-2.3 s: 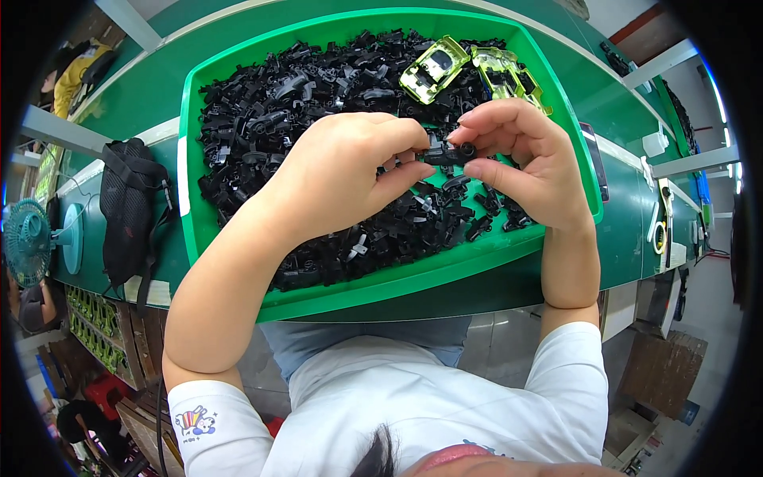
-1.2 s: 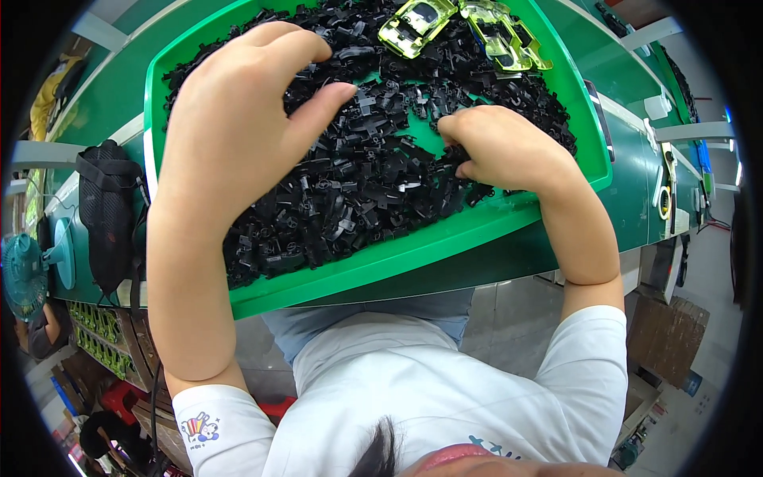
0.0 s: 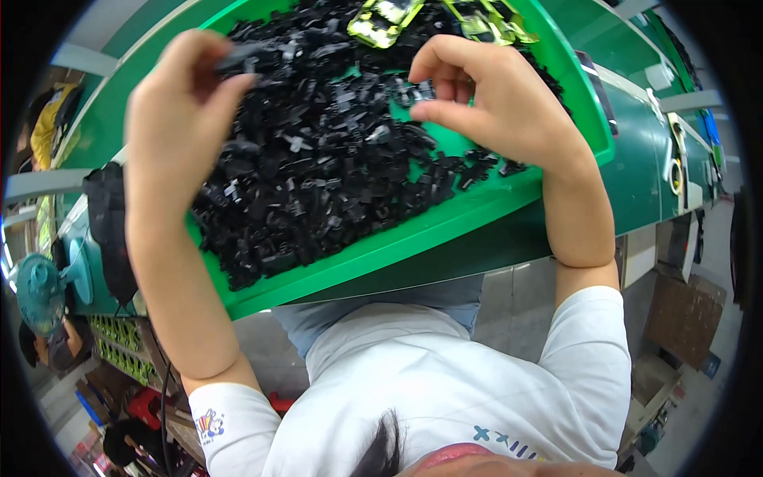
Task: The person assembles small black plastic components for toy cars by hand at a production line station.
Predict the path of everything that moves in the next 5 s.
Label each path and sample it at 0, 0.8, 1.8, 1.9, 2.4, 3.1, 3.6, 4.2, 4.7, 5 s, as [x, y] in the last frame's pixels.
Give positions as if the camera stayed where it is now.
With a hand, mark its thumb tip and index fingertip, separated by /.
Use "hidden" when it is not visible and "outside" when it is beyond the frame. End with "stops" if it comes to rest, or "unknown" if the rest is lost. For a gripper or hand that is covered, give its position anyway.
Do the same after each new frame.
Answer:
small black plastic car part: hidden hidden hidden hidden hidden [420, 119] [374, 100] [302, 85] hidden hidden
left hand: [254, 84]/[230, 60] [301, 107]/[280, 70] [363, 115]/[374, 64] [371, 121]/[384, 81] [268, 125]/[263, 83] [376, 141]/[365, 101] [363, 127]/[362, 88] [296, 98]/[291, 70] [306, 117]/[292, 70] [373, 143]/[366, 84]
right hand: [425, 115]/[427, 81] [511, 165]/[491, 119] [411, 89]/[371, 29] [408, 89]/[370, 26] [472, 175]/[462, 144] [431, 129]/[424, 112] [400, 113]/[392, 87] [445, 130]/[437, 108] [468, 170]/[452, 143] [423, 154]/[390, 104]

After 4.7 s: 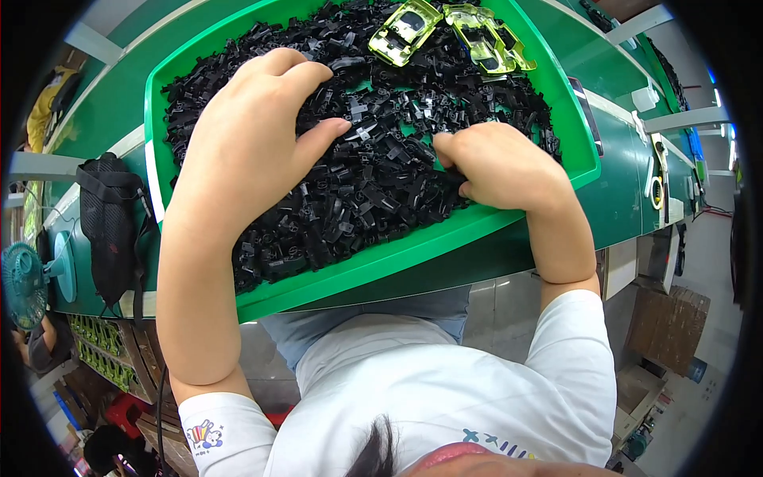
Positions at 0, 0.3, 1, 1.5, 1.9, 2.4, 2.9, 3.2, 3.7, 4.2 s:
small black plastic car part: hidden [424, 130] [412, 120] [409, 118] [309, 51] hidden hidden hidden hidden hidden
small black plastic car part: hidden hidden hidden hidden hidden hidden [439, 114] [427, 118] [410, 112] [410, 112]
left hand: [327, 120]/[318, 73] [392, 150]/[392, 94] [400, 145]/[412, 98] [393, 132]/[403, 101] [304, 67]/[304, 38] [321, 90]/[310, 51] [412, 153]/[408, 101] [409, 144]/[411, 102] [376, 125]/[397, 97] [403, 142]/[398, 95]
right hand: [466, 184]/[453, 158] [435, 164]/[409, 116] [422, 107]/[427, 108] [421, 116]/[433, 118] [418, 148]/[408, 127] [408, 168]/[403, 157] [443, 118]/[429, 100] [439, 119]/[425, 99] [431, 117]/[426, 75] [432, 117]/[430, 74]

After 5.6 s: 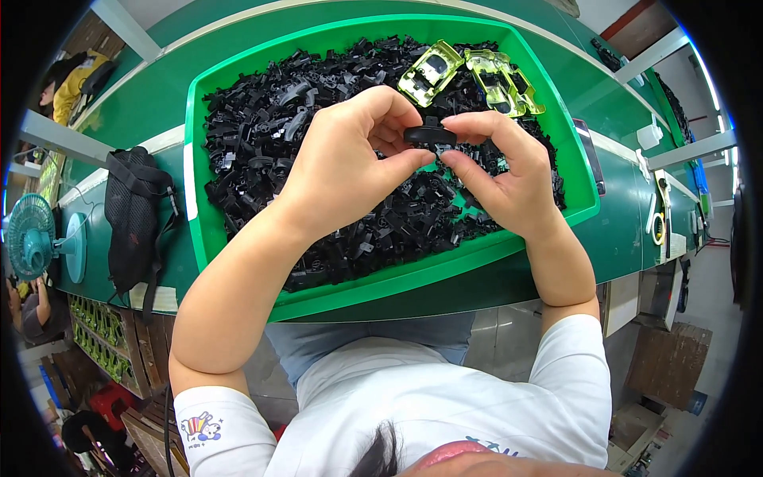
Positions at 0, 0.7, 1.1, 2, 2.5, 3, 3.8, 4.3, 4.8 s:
small black plastic car part: [429, 135] [439, 142] [318, 98] hidden hidden hidden hidden hidden hidden
small black plastic car part: hidden hidden hidden hidden hidden [454, 155] [440, 141] [437, 146] [406, 311]
left hand: [424, 159]/[412, 128] [422, 163]/[420, 142] [324, 113]/[311, 93] unknown
right hand: [448, 156]/[448, 121] [449, 152]/[454, 132] [444, 168]/[445, 151] [439, 185]/[431, 162] [433, 174]/[436, 160] [450, 149]/[457, 135] [455, 140]/[444, 129] [456, 143]/[442, 131] [440, 176]/[436, 160]

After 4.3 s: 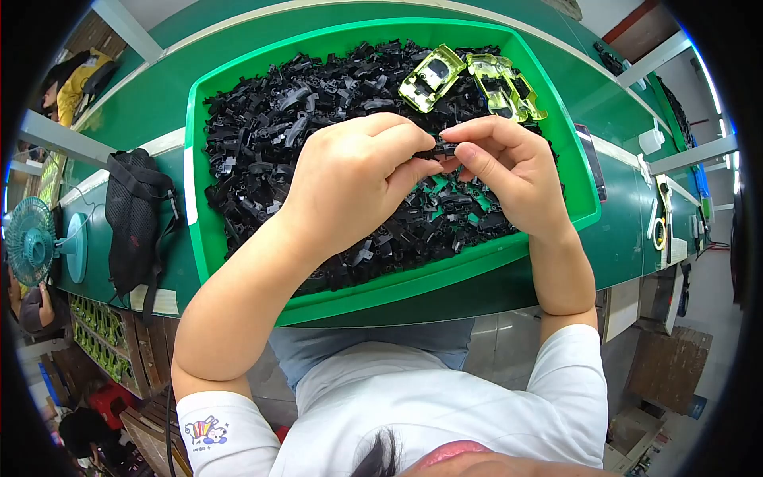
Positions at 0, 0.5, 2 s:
small black plastic car part: [439, 150] [406, 316] hidden
left hand: [425, 167]/[418, 149] [396, 126]/[389, 72] [268, 371]/[263, 371]
right hand: [457, 149]/[444, 136] [441, 181]/[437, 165] [416, 387]/[411, 368]

